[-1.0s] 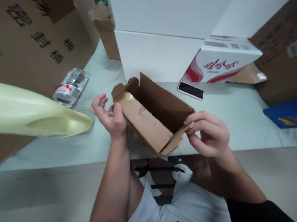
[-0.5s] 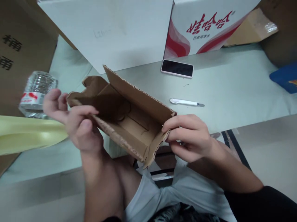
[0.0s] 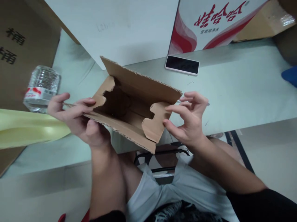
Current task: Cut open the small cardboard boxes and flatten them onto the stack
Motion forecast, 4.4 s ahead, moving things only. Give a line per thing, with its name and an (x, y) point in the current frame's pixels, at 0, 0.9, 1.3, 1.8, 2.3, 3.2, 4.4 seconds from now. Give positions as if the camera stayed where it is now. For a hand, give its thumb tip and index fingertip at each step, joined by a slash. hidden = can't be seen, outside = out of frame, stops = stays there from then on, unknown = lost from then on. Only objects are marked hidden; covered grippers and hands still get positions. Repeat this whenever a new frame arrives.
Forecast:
small brown cardboard box: (132, 108) (137, 110) (126, 111) (147, 91) (153, 98) stops
white utility knife: (191, 101) (191, 101) (191, 101) (191, 101) (191, 101) (186, 99) (220, 97)
right hand: (163, 119)/(164, 111) (173, 100)/(162, 104) (178, 101)/(163, 100) (181, 123)/(174, 88) (170, 115)/(163, 98) (184, 104)/(181, 97) (201, 109)/(217, 76)

